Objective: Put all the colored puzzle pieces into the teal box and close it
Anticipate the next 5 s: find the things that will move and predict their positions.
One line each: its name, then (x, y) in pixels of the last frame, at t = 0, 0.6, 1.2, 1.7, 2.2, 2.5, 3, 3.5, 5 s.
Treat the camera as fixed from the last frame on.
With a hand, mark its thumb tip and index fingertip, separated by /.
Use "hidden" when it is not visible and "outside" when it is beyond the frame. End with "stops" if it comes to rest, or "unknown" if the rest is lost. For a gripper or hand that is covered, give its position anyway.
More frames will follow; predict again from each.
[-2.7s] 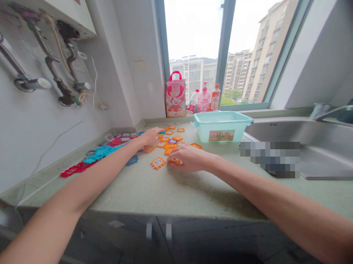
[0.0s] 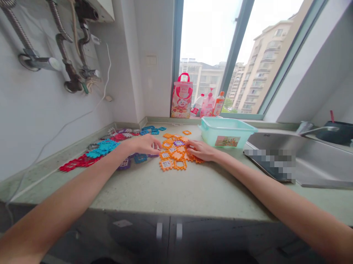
orange puzzle tile with white center: (167, 165) (167, 165) (167, 165) (167, 165) (173, 173) (176, 167) (183, 157) (186, 156) hidden
orange puzzle frame: (180, 165) (180, 165) (180, 165) (180, 165) (199, 174) (192, 168) (192, 170) (201, 156) (187, 157)
purple puzzle tile: (179, 144) (179, 144) (170, 151) (152, 144) hidden hidden hidden hidden hidden
left hand: (159, 153)/(161, 152) (164, 145)/(170, 143) (169, 164)/(171, 154) (157, 154)/(158, 143) (169, 180)/(166, 166) (170, 173)/(170, 162) (180, 163)/(177, 155) (185, 160)/(179, 153) (174, 154)/(177, 149)
right hand: (186, 150)/(184, 149) (183, 156)/(182, 157) (186, 158)/(184, 158) (187, 161)/(187, 160) (192, 182)/(194, 175) (187, 175)/(193, 169) (194, 177)/(193, 167) (199, 158)/(197, 152) (188, 163)/(183, 158)

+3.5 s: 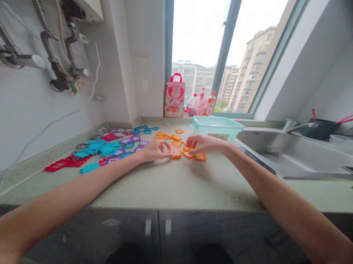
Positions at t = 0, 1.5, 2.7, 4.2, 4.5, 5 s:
orange puzzle frame: (190, 152) (176, 153) hidden hidden hidden hidden
bunch of orange puzzle pieces: hidden hidden (176, 148) (176, 148) (176, 148) (183, 149)
left hand: (175, 157)/(170, 151) (165, 152)/(168, 147) (166, 152)/(168, 149) (169, 144)/(172, 139) (169, 143)/(172, 143) (174, 153)/(175, 152)
right hand: (189, 154)/(187, 149) (178, 160)/(173, 155) (211, 122)/(214, 130) (182, 151)/(182, 150) (182, 153)/(185, 153) (183, 152)/(181, 149)

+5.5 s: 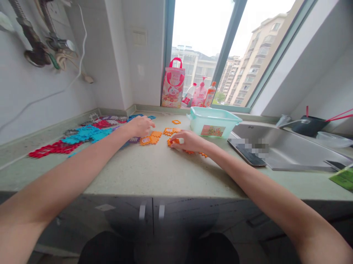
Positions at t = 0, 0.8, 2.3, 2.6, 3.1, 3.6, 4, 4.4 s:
bunch of orange puzzle pieces: (174, 142) (171, 129) (162, 145) (166, 145) (201, 107) hidden hidden hidden
left hand: (149, 131)/(154, 130) (160, 136)/(166, 134) (159, 136)/(166, 133) (159, 135)/(166, 130) stops
right hand: (172, 144)/(169, 142) (173, 134)/(169, 130) (170, 149)/(167, 144) (173, 150)/(168, 145) (201, 113)/(201, 108) (215, 114)/(218, 118) (205, 114)/(203, 116) (189, 135)/(184, 132)

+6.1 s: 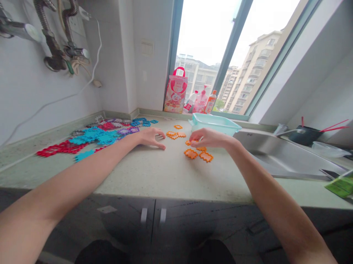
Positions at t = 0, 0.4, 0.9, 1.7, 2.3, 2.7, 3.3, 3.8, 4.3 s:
bunch of orange puzzle pieces: (192, 143) (194, 139) (190, 148) (197, 147) (215, 115) (224, 112) hidden hidden hidden
right hand: (191, 145)/(190, 145) (192, 142)/(194, 142) (193, 153)/(192, 148) (196, 149)/(198, 144) (211, 118)/(215, 114) (218, 114)/(224, 111) (214, 120)/(216, 128) (202, 123)/(196, 117) (201, 157)/(202, 150)

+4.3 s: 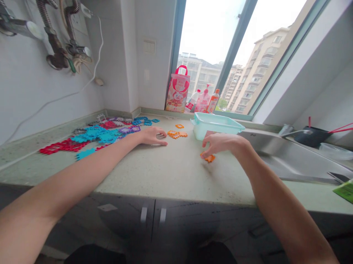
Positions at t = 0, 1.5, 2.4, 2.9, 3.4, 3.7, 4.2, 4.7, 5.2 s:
orange puzzle piece: (208, 158) (181, 135) (178, 126) (183, 128) (184, 135) (184, 133) (177, 137) (176, 138) (179, 133)
orange puzzle frame: (179, 126) (179, 126) (179, 124) (184, 127) (185, 134) (185, 132) hidden hidden hidden
left hand: (167, 145)/(166, 139) (169, 143)/(167, 140) (169, 141)/(166, 133) (168, 141)/(166, 134) (167, 141)/(170, 134) (168, 142)/(175, 138) (168, 141)/(165, 133) stops
right hand: (202, 157)/(204, 150) (178, 135)/(177, 134) (177, 125)/(177, 124) (180, 129)/(182, 128) (182, 138)/(182, 135) (181, 135)/(181, 132) (174, 142)/(173, 138) (175, 142)/(172, 138) (176, 133)/(177, 131)

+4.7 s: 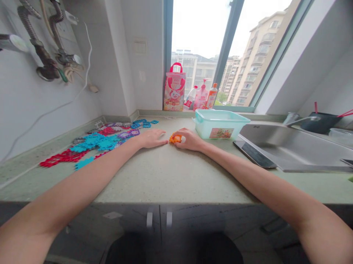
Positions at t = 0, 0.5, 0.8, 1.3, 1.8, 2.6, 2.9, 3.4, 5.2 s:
orange puzzle piece: (176, 139) (179, 133) (182, 132) (182, 132) (181, 137) (203, 107) (220, 106) hidden hidden
orange puzzle tile with white center: (175, 139) (175, 139) (175, 139) (175, 139) (178, 139) (203, 110) (220, 108) hidden hidden
right hand: (175, 143)/(172, 139) (176, 133)/(177, 131) (179, 133)/(180, 131) (180, 135)/(181, 131) (178, 142)/(179, 137) (202, 114)/(200, 106) (214, 109)/(217, 104) (203, 115)/(210, 125) (184, 141)/(178, 138)

